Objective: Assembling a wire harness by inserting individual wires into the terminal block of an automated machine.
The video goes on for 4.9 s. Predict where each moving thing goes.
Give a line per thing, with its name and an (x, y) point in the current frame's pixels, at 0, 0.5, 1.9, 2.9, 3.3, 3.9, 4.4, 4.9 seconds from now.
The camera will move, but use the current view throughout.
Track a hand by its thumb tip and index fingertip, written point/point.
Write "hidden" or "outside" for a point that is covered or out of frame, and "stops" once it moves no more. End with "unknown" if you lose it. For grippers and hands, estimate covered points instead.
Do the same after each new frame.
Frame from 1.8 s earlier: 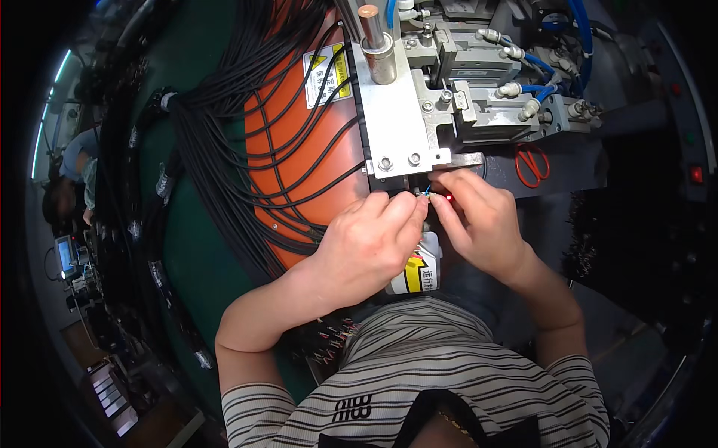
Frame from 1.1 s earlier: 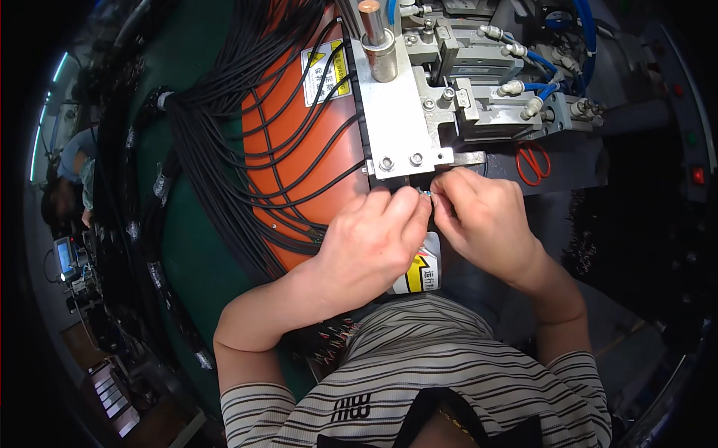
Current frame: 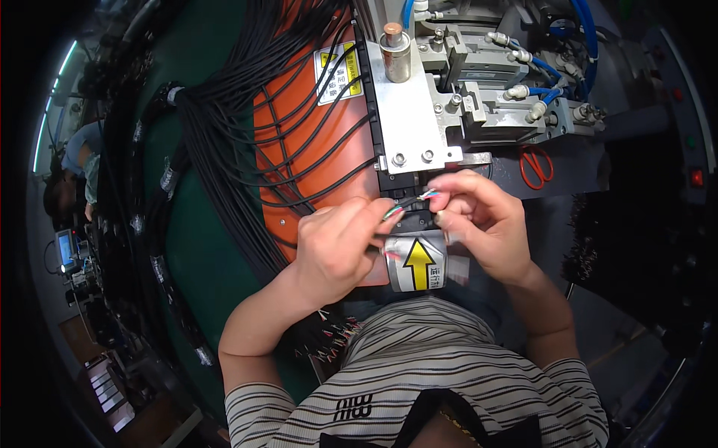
small bunch of black cables: (365, 233) (404, 246) (405, 249) (407, 242) (379, 233) (386, 242) (406, 253) (392, 243)
black cable with colored wire ends: (413, 200) (435, 209) (425, 202) (428, 195) (413, 181) hidden hidden hidden
left hand: (381, 230)/(387, 203) (408, 230)/(423, 205) (401, 230)/(417, 214) (410, 225)/(428, 197) (371, 220)/(386, 193) (415, 229)/(420, 202) (418, 241)/(429, 216) (415, 236)/(411, 229)
right hand: (438, 217)/(430, 193) (448, 199)/(433, 190) (439, 210)/(447, 210) (446, 192)/(449, 189) (449, 198)/(447, 183) (455, 210)/(441, 196) (442, 213)/(439, 199) (437, 225)/(429, 193)

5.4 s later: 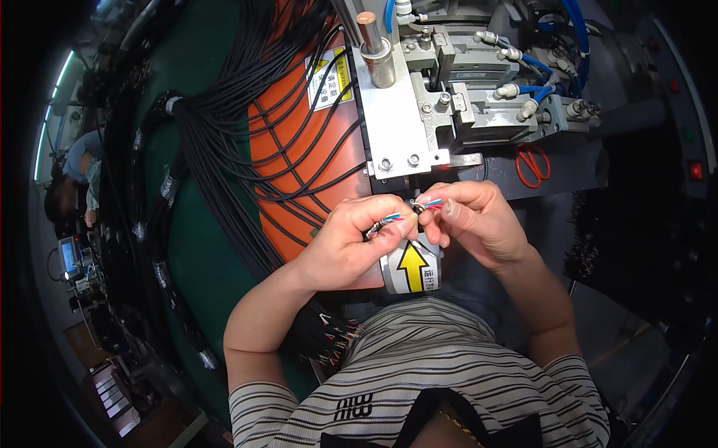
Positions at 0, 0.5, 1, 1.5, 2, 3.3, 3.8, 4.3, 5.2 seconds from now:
small bunch of black cables: (374, 230) (368, 217) (398, 252) stops
left hand: (406, 222)/(409, 233) (406, 224)/(406, 244) (403, 239)/(407, 226) (386, 236)/(416, 200) (384, 236)/(419, 200) (388, 240)/(423, 202) (404, 234)/(419, 201) stops
right hand: (442, 213)/(418, 201) (432, 212)/(419, 207) (435, 206)/(440, 202) (437, 208)/(442, 205) (438, 202)/(440, 200) (438, 199)/(440, 197) (436, 204)/(439, 201) (439, 207)/(439, 200) (439, 196)/(438, 189)

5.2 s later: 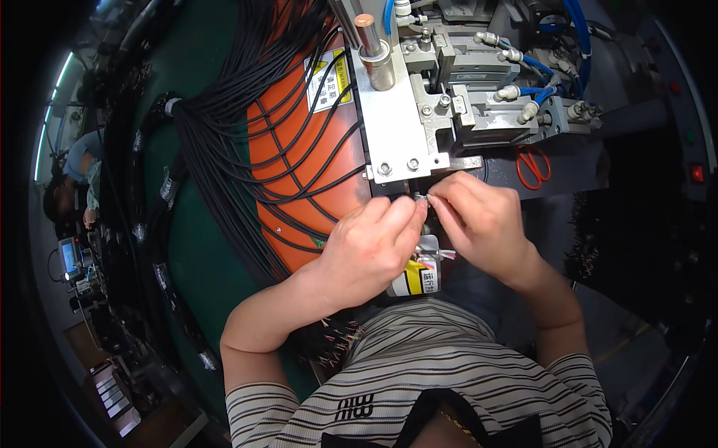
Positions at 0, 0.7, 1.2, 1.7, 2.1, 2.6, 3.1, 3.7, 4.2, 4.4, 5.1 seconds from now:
small bunch of black cables: (398, 251) (377, 235) (375, 242) (396, 249) (391, 247) (378, 229) (400, 249) (401, 254) (377, 243) (369, 232) (391, 244)
black cable with colored wire ends: hidden hidden (424, 204) (427, 215) (422, 211) (421, 207) (420, 202) (420, 199) (414, 202) (407, 183) hidden
left hand: (405, 236)/(418, 206) (380, 219)/(389, 196) (408, 229)/(409, 210) (410, 238)/(412, 218) (405, 239)/(403, 231) (413, 227)/(411, 239) (393, 237)/(417, 202) (408, 236)/(418, 206) (383, 234)/(399, 203) (366, 223)/(377, 195) (412, 226)/(419, 206)
right hand: (440, 198)/(438, 190) (427, 226)/(415, 207) (446, 199)/(422, 192) (428, 216)/(419, 206) (439, 213)/(419, 193) (434, 211)/(420, 200) (439, 205)/(445, 205) (442, 201)/(444, 201) (441, 196)/(441, 192) (442, 196)/(443, 186) (445, 196)/(429, 199)

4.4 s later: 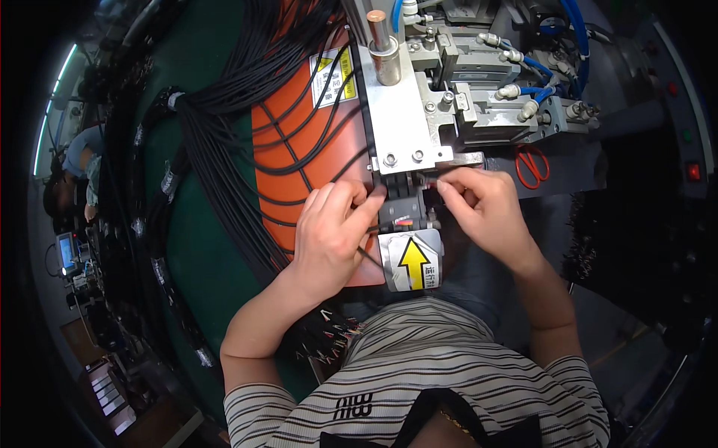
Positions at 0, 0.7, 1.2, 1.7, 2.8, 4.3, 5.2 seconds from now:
small bunch of black cables: (370, 230) (392, 241) (388, 247) (383, 243) (394, 242) hidden hidden
left hand: (367, 221)/(379, 193) (413, 223)/(419, 204) (419, 222)/(412, 219) (419, 225)/(418, 218) (404, 236)/(429, 199) (415, 224)/(410, 223) (402, 223)/(413, 202)
right hand: (442, 195)/(442, 186) (445, 194)/(430, 197) (434, 218)/(426, 189) (439, 202)/(424, 201) (439, 204)/(444, 200) (425, 231)/(418, 191) (440, 203)/(441, 201)

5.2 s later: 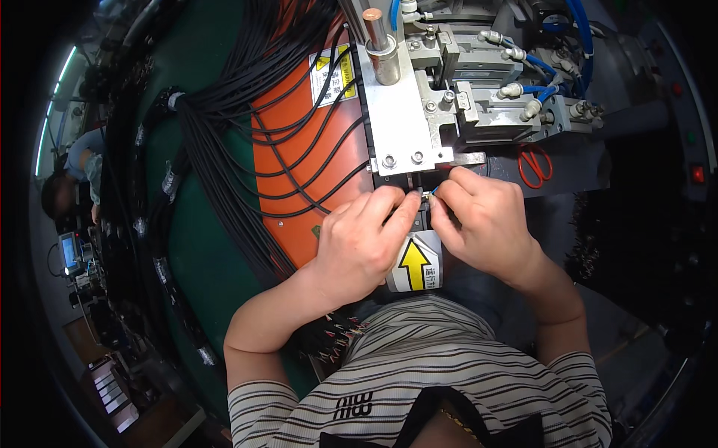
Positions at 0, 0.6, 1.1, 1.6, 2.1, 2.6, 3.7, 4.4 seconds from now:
thick bundle of black cables: (232, 212) (232, 212) (232, 212) (232, 212) (232, 212) (247, 235) (298, 193) (297, 199)
black cable with colored wire ends: (420, 198) (421, 198) (422, 196) (408, 199) (392, 154) (392, 154) hidden hidden
left hand: (403, 222)/(414, 201) (401, 231)/(423, 202) (408, 233)/(429, 197) (370, 224)/(385, 196) (206, 137)/(173, 139) (220, 126)/(199, 132) (401, 233)/(409, 202) (415, 240)/(416, 205)
right hand: (441, 202)/(443, 200) (438, 205)/(445, 203) (443, 201)/(445, 195) (441, 192)/(443, 189) (311, 328)/(308, 302) (308, 309)/(311, 306) (450, 196)/(435, 188) (427, 214)/(418, 194)

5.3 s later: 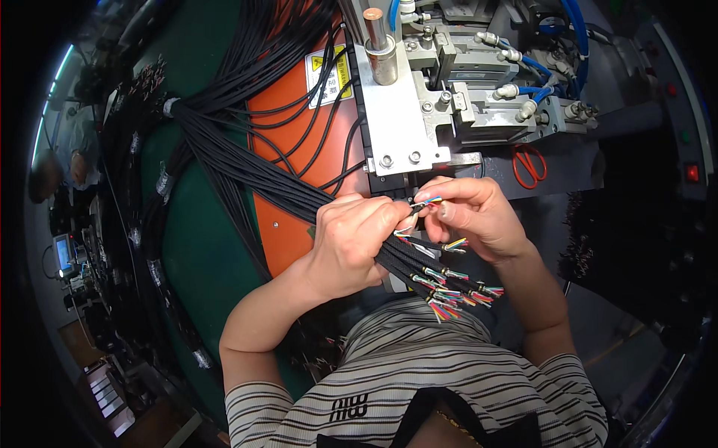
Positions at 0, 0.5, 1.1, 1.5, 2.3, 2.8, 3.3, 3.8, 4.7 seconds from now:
left hand: (412, 227)/(403, 217) (399, 235)/(404, 209) (401, 235)/(417, 202) (399, 232)/(417, 199) (387, 249)/(404, 205) (392, 242)/(411, 206) (407, 240)/(407, 217) (389, 245)/(400, 233) (402, 235)/(417, 203)
right hand: (437, 209)/(415, 199) (435, 205)/(441, 205) (435, 203)/(438, 199) (436, 197)/(438, 192) (451, 195)/(425, 189) (426, 216)/(428, 196) (436, 207)/(414, 197) (430, 212)/(421, 206) (435, 203)/(438, 197)

